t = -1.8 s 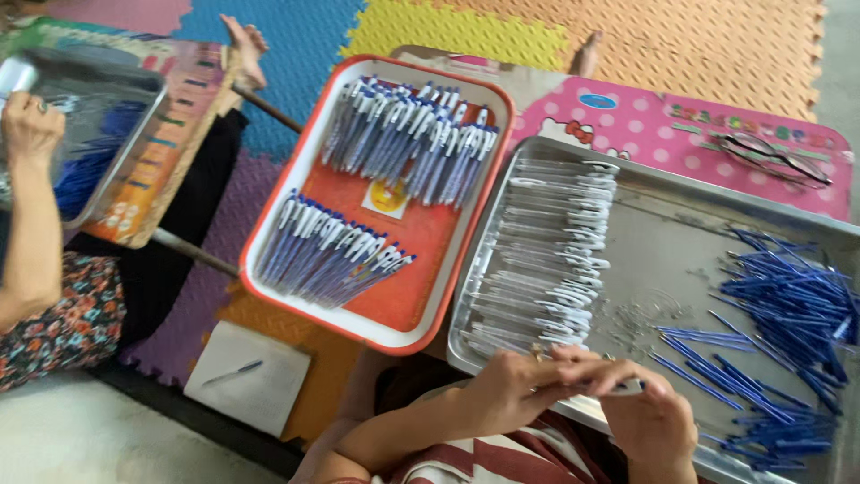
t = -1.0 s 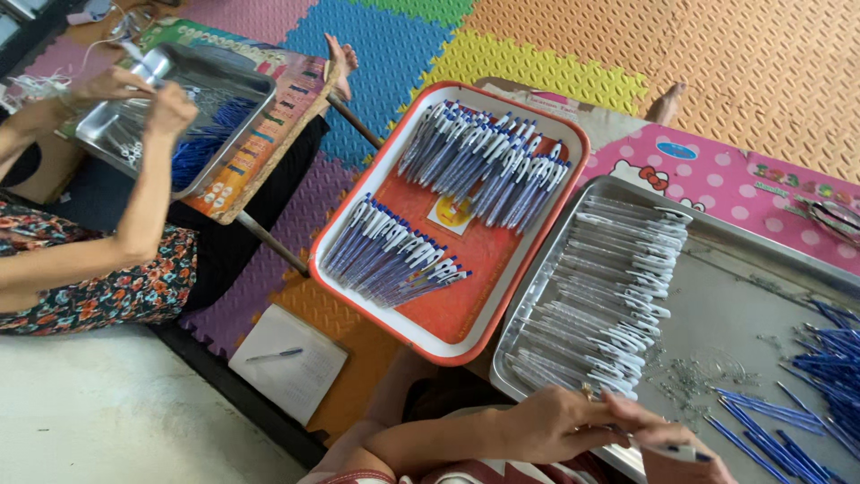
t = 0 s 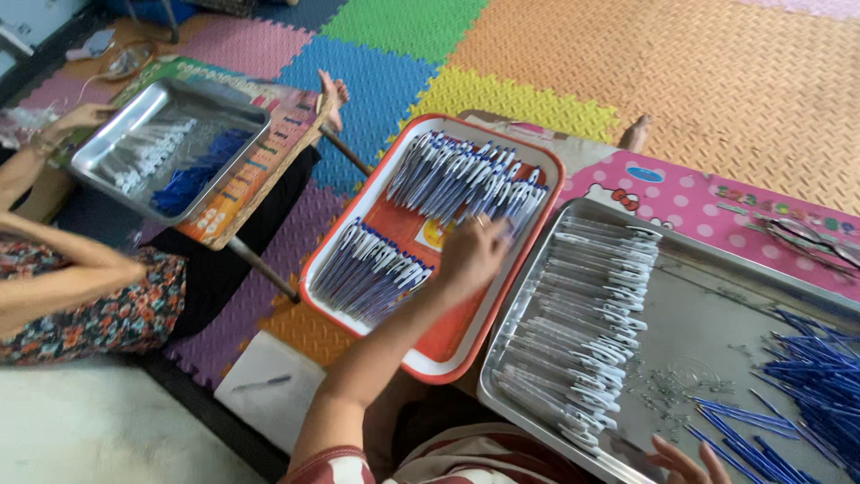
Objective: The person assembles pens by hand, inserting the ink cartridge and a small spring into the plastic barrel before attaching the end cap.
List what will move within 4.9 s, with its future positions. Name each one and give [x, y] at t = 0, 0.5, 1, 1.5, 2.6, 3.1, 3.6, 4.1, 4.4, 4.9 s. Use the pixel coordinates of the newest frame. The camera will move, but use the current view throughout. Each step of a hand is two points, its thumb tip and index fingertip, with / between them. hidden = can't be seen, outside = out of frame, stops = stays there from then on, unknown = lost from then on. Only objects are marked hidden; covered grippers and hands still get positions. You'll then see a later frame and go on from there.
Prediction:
assembled blue and white pen: [503, 229] [504, 190] [549, 193] [558, 192] hidden hidden hidden hidden hidden hidden
blue ink cartridge: hidden hidden hidden hidden hidden hidden hidden hidden [858, 394] [800, 454]
small metal spring: hidden hidden hidden hidden [703, 401] [663, 433] [632, 407] [637, 410] [637, 413] [627, 394]
left hand: [507, 237]/[507, 230] [508, 214]/[512, 195] [528, 221]/[536, 202] [672, 410]/[677, 385] [697, 407]/[703, 393] [656, 438]/[663, 426] [630, 414]/[629, 403] [632, 412]/[631, 410] [632, 414]/[633, 410] [619, 400]/[622, 391]
right hand: [684, 473]/[678, 437] [659, 466]/[679, 436] [667, 469]/[670, 445] [657, 469]/[650, 457] [816, 397]/[813, 378] [824, 397]/[818, 373] [859, 399]/[843, 371] outside/[852, 384] [844, 390]/[847, 386] [790, 452]/[776, 444]

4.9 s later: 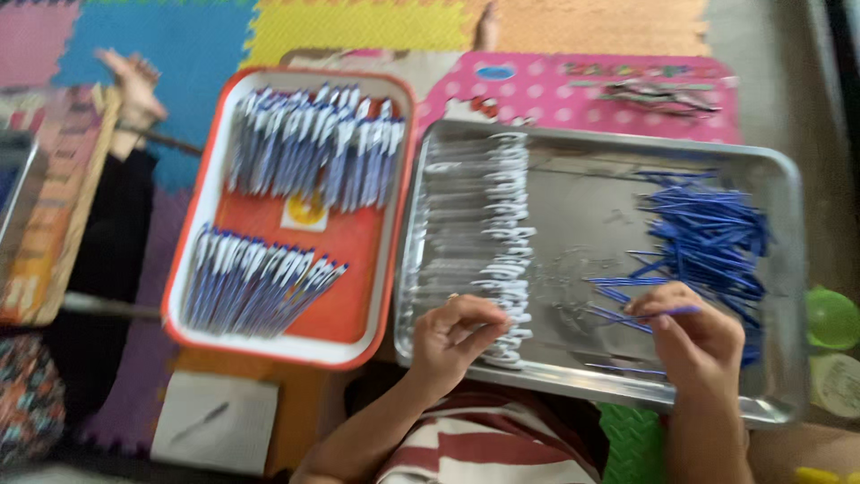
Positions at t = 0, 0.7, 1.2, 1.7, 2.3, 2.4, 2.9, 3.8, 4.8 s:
clear pen barrel with white clip: hidden hidden hidden [487, 325] [495, 335] [497, 335] [475, 342] [459, 332] [491, 329]
blue ink cartridge: [661, 313] [597, 346] [551, 320] [617, 322] [592, 335] [588, 338] [509, 326] hidden hidden
small metal spring: [508, 323] [515, 338] [527, 334] [581, 327] [541, 337] [538, 339] hidden hidden hidden
left hand: [503, 331]/[503, 322] [508, 347]/[502, 335] [510, 346]/[508, 304] [502, 331]/[495, 317] [511, 344]/[501, 331] [511, 345]/[502, 330] [478, 354]/[482, 334] [464, 341]/[472, 320] [516, 341]/[509, 312]
right hand: [653, 315]/[643, 311] [619, 351]/[617, 340] [570, 316]/[565, 308] [633, 322]/[629, 317] [614, 339]/[609, 334] [609, 341]/[606, 333] [505, 339]/[511, 317] [676, 308]/[677, 305] [576, 337]/[566, 326]

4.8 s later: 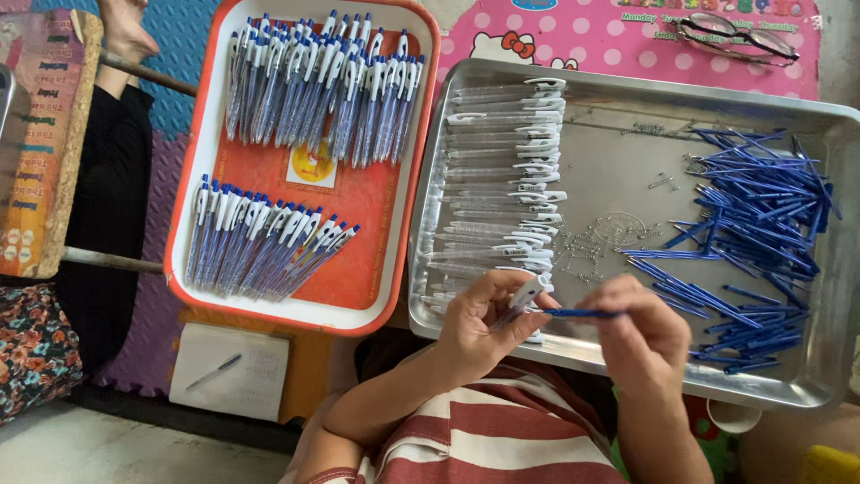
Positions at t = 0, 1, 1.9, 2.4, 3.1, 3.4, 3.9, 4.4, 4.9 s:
clear pen barrel with white clip: [516, 305] [540, 331] [535, 335] [541, 335] [546, 335] [543, 337] [530, 342] [325, 257] [326, 257]
blue plunger end cap: [583, 313] [607, 302] [588, 284] [586, 298] [597, 325] [593, 323] [588, 319] [358, 218] hidden
left hand: [543, 319]/[537, 288] [542, 345]/[562, 309] [544, 351]/[582, 323] [546, 357]/[583, 326] [539, 343]/[553, 321] [543, 349]/[560, 322] [526, 342]/[544, 322] [346, 263]/[331, 234] [326, 267]/[320, 239]
right hand: [611, 318]/[600, 306] [634, 294]/[625, 283] [593, 301]/[569, 262] [585, 324]/[566, 274] [601, 319]/[557, 349] [589, 315]/[556, 354] [536, 348]/[545, 292] [599, 318]/[610, 274] [593, 326]/[606, 285]

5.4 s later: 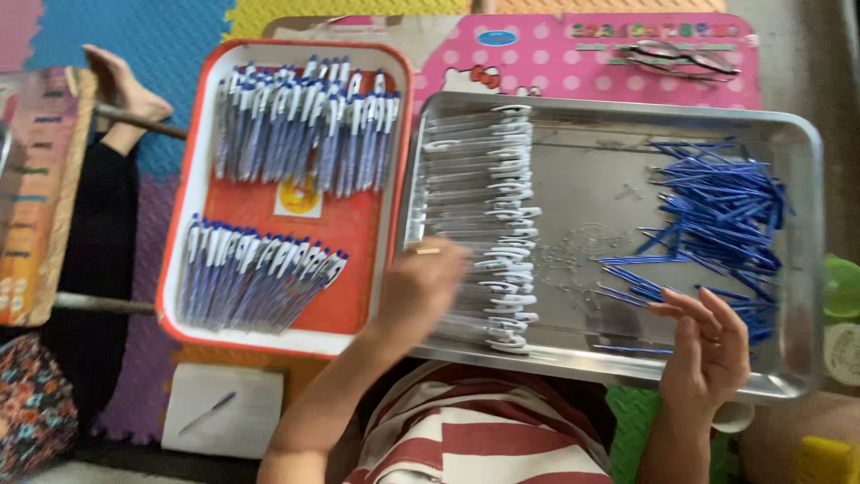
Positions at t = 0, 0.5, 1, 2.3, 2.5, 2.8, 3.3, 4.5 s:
blue ink cartridge: hidden hidden hidden [710, 303] [704, 343] [666, 331] [619, 332] [711, 318]
small metal spring: hidden hidden hidden [567, 287] [539, 308] [542, 325] [541, 326] hidden
left hand: [455, 259]/[457, 255] [578, 248]/[577, 241] [577, 278]/[576, 269] [556, 304]/[564, 283] [537, 323]/[534, 311] [533, 334]/[533, 322] [540, 337]/[534, 317] [663, 225]/[665, 235]
right hand: [688, 318]/[700, 296] [709, 297]/[715, 276] [668, 270]/[665, 254] [692, 300]/[691, 292] [682, 346]/[683, 320] [683, 332]/[689, 323] [638, 334]/[652, 328] [727, 323]/[725, 305]

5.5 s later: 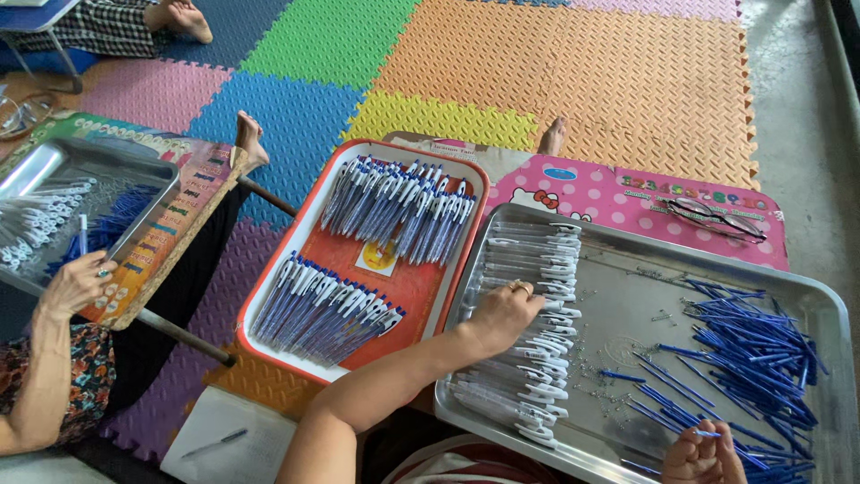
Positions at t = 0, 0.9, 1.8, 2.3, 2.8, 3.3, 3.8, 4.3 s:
blue ink cartridge: [704, 433] [685, 423] hidden hidden hidden hidden hidden hidden
clear pen barrel with white clip: [537, 301] [554, 367] [514, 405] [512, 390] [552, 379] [561, 420] [570, 434] [567, 436]
blue plunger end cap: [622, 376] [622, 376] [622, 376] [622, 373] [584, 401] [650, 392] [626, 392] [613, 367]
left hand: [525, 312]/[533, 303] [541, 353]/[570, 348] [510, 414]/[525, 397] [522, 400]/[535, 372] [556, 396]/[558, 365] [553, 422]/[578, 394] [559, 434]/[585, 404] [556, 449]/[587, 401]
right hand: [723, 440]/[722, 429] [708, 432]/[715, 426] [555, 394]/[549, 370] [643, 390]/[635, 373] [585, 410]/[584, 395] [669, 393]/[657, 385] [634, 393]/[622, 383] [611, 377]/[599, 352]

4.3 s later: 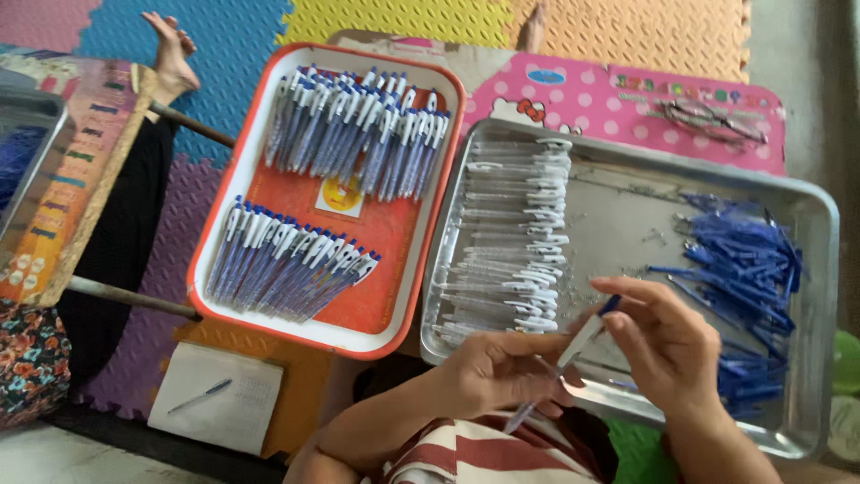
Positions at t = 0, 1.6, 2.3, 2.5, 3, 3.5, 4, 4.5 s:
clear pen barrel with white clip: [555, 372] [342, 274] stops
blue ink cartridge: hidden hidden hidden hidden hidden hidden [658, 277] [662, 300]
left hand: [547, 394]/[578, 340] [320, 286]/[319, 260] [552, 307]/[549, 290] [611, 231]/[613, 225] [379, 418]/[399, 402] [568, 220]/[572, 219] [568, 233]/[577, 229] [584, 297]/[591, 289]

